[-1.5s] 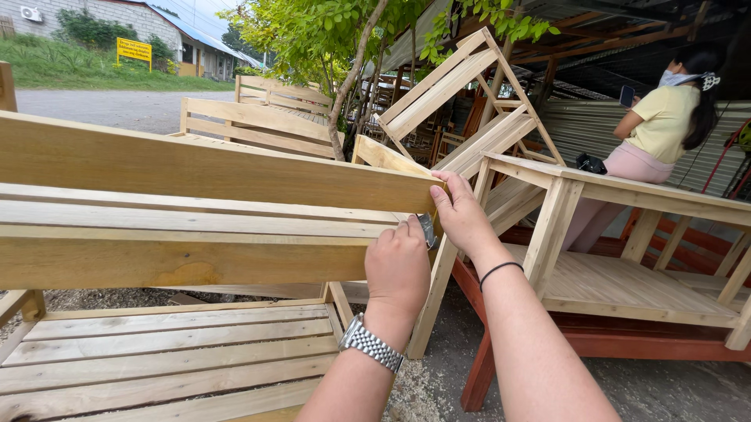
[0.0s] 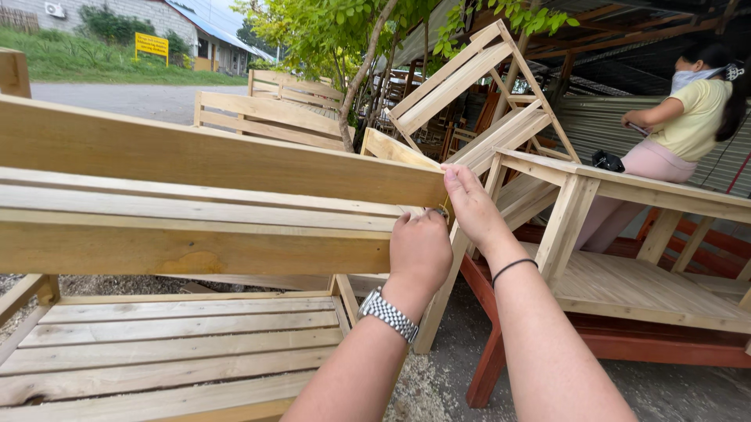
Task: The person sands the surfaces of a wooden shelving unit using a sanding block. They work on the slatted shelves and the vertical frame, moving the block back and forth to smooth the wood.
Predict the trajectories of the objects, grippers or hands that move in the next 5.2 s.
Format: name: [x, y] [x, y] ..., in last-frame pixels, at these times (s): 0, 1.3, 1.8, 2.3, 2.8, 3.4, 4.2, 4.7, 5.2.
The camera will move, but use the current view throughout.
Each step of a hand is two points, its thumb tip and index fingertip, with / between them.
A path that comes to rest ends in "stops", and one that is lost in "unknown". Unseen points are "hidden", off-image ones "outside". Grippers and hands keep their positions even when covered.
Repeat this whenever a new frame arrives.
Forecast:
small gray sanding block: [442, 213] [435, 225] [433, 214] [432, 215] [433, 214] [431, 212] [431, 216] stops
left hand: [436, 234]/[435, 224] [426, 244]/[440, 220] [427, 221]/[424, 227] [429, 237]/[431, 231] [434, 242]/[434, 236] [427, 229]/[428, 224] [431, 229]/[432, 224] [431, 232]/[431, 216] [423, 246]/[418, 245]

